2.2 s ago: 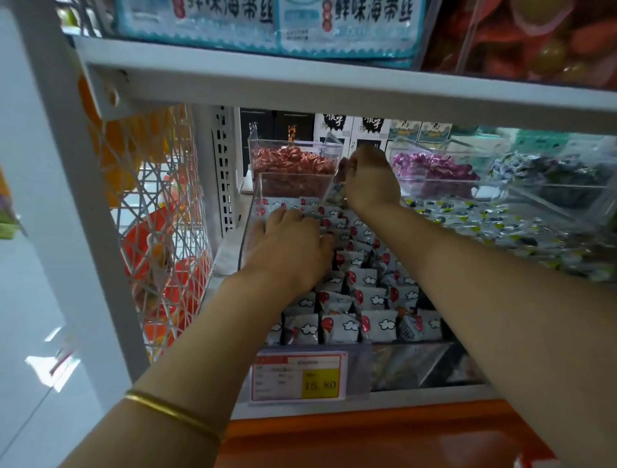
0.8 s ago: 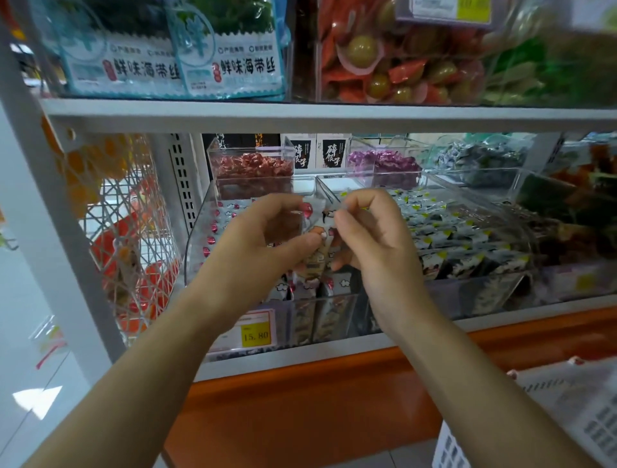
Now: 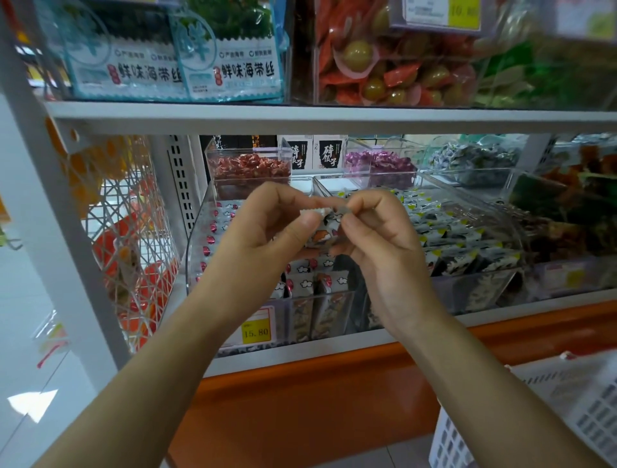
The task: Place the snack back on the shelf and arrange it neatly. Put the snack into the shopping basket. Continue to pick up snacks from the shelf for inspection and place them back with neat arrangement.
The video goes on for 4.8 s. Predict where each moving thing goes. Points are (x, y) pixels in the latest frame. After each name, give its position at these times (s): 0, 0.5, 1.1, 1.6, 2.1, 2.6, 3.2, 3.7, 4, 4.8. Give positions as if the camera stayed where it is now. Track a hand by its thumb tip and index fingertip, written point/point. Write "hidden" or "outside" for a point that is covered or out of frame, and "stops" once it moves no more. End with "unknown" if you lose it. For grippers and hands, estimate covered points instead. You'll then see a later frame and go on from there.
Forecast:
small cartoon-printed snack packet: (325, 230) (492, 258) outside outside hidden hidden hidden hidden hidden hidden
small cartoon-printed snack packet: (331, 302) (331, 302) (331, 302) (331, 302) (331, 302) (331, 302) (323, 301) (337, 226) (320, 219) (314, 227)
left hand: (318, 220)/(319, 212) (470, 240)/(457, 218) (570, 381)/(550, 349) (531, 375)/(518, 362) (350, 256)/(361, 272) (315, 267)/(315, 247) (302, 265)/(302, 230) (312, 237)/(322, 229) (282, 217)/(293, 222) (269, 217)/(286, 213)
right hand: (339, 218)/(342, 219) (453, 270)/(475, 228) outside (537, 459)/(537, 460) (398, 238)/(393, 238) (318, 254)/(313, 252) (304, 260)/(309, 258) (374, 187)/(370, 194) (361, 201)/(354, 205) (354, 206)/(355, 219)

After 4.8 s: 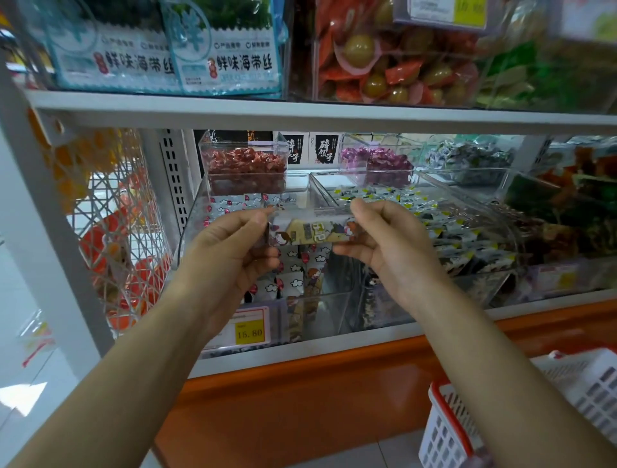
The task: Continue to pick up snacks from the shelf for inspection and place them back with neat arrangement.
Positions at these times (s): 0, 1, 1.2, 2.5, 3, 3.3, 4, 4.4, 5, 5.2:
small cartoon-printed snack packet: (310, 228) (308, 261) (306, 258) (332, 263) (315, 306) stops
small cartoon-printed snack packet: hidden hidden hidden hidden hidden (313, 264) (334, 230) (309, 226) (298, 232) (302, 238)
left hand: (264, 216)/(282, 213) (287, 238)/(282, 256) (287, 230)/(285, 247) (293, 272)/(298, 255) (296, 274)/(295, 254) (296, 275)/(298, 244) (298, 245)/(290, 210) (264, 219)/(274, 226) (272, 239)/(270, 212) (278, 235)/(282, 223)
right hand: (352, 206)/(353, 219) (330, 230)/(329, 241) (330, 228)/(327, 240) (319, 247)/(333, 232) (319, 258)/(304, 257) (310, 249)/(300, 236) (371, 192)/(370, 197) (347, 223)/(344, 210) (340, 211)/(335, 213) (330, 231)/(327, 217)

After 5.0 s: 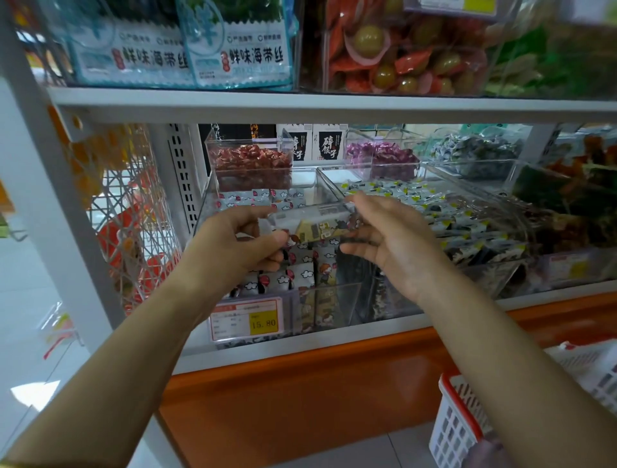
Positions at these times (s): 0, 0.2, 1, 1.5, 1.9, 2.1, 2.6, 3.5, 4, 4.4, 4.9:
small cartoon-printed snack packet: (310, 223) (315, 229) (316, 251) (323, 242) (359, 201) (374, 204) (340, 237) (325, 256) stops
small cartoon-printed snack packet: hidden hidden hidden hidden hidden hidden hidden (320, 240) (340, 198) (299, 206) (307, 216)
left hand: (285, 230)/(281, 205) (291, 226)/(294, 215) (292, 233)/(290, 252) (291, 227)/(305, 224) (310, 212)/(302, 199) (331, 256)/(322, 239) (321, 266)/(310, 265) (298, 249)/(294, 244) (294, 221)/(290, 210) (258, 200)/(266, 213) (267, 218)/(277, 200)
right hand: (350, 202)/(345, 204) (341, 223)/(337, 209) (334, 218)/(330, 230) (345, 224)/(339, 240) (376, 195)/(381, 180) (379, 194)/(388, 187) (318, 234)/(328, 210) (323, 233)/(322, 226) (376, 166)/(377, 170) (342, 207)/(340, 201) (353, 191)/(343, 198)

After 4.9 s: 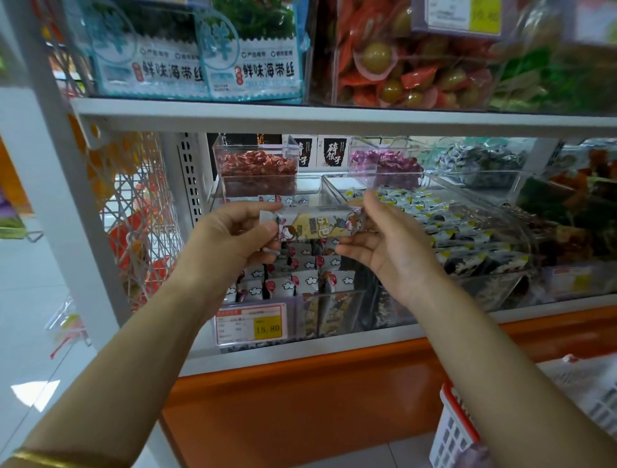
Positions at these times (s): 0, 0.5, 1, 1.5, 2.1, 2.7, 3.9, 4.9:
small cartoon-printed snack packet: (313, 224) (318, 235) (318, 250) (313, 253) (324, 213) (343, 230) (327, 249) (327, 249)
small cartoon-printed snack packet: hidden hidden hidden hidden hidden hidden (333, 205) (318, 223)
left hand: (274, 225)/(284, 208) (287, 230)/(292, 214) (297, 232)/(291, 245) (288, 223)/(281, 245) (297, 212)/(296, 204) (332, 272)/(319, 247) (291, 232)/(292, 215) (287, 214)/(281, 222)
right hand: (358, 200)/(348, 207) (340, 217)/(332, 218) (338, 215)/(334, 232) (335, 226)/(329, 237) (344, 218)/(343, 196) (328, 222)/(341, 200) (359, 180)/(362, 187) (357, 216)/(356, 212)

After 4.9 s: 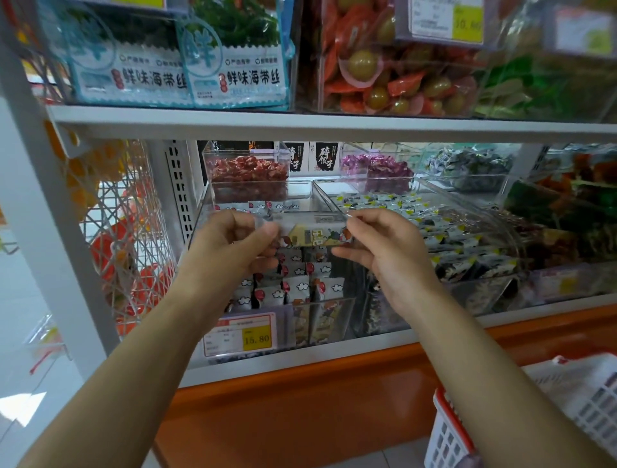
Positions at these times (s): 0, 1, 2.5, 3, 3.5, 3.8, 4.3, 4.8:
small cartoon-printed snack packet: (307, 231) (308, 261) (373, 208) (365, 213) (314, 238) (309, 238) (320, 247) (320, 247)
left hand: (275, 223)/(269, 230) (289, 237)/(283, 259) (327, 249)/(327, 239) (325, 252)/(313, 258) (301, 250)/(312, 238) (290, 241)/(298, 227) (286, 244)/(289, 230) (283, 242)/(287, 225)
right hand: (347, 223)/(345, 219) (325, 232)/(322, 243) (386, 200)/(391, 210) (369, 203)/(375, 208) (305, 238)/(300, 215) (299, 240)/(304, 233) (318, 220)/(301, 227) (316, 213)/(314, 218)

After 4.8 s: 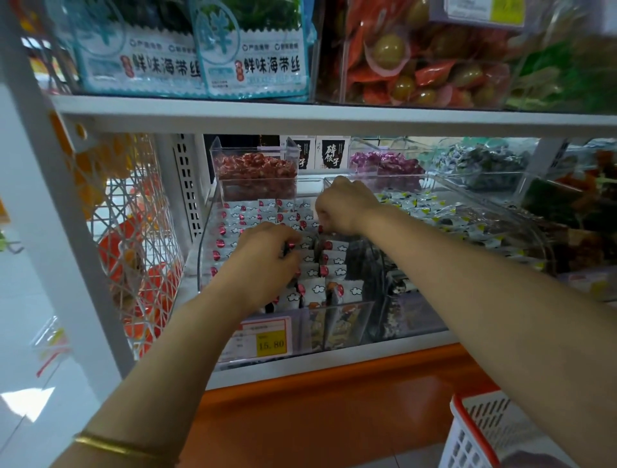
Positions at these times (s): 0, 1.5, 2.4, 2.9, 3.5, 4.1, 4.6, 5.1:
small cartoon-printed snack packet: (324, 233) (341, 227) (336, 226) (347, 237) (351, 256) (338, 261) (342, 243) (387, 205)
left hand: (296, 242)/(301, 224) (297, 220)/(288, 236) (290, 226)/(294, 233) (315, 234)/(309, 235) (324, 249)/(329, 232) (321, 240)/(317, 250) (314, 237)/(322, 236) (311, 220)/(316, 210)
right hand: (329, 212)/(327, 217) (379, 233)/(383, 232) (379, 236)/(383, 236) (376, 236)/(374, 214) (376, 228)/(369, 245) (363, 236)/(358, 240) (386, 227)/(362, 232) (387, 198)/(404, 192)

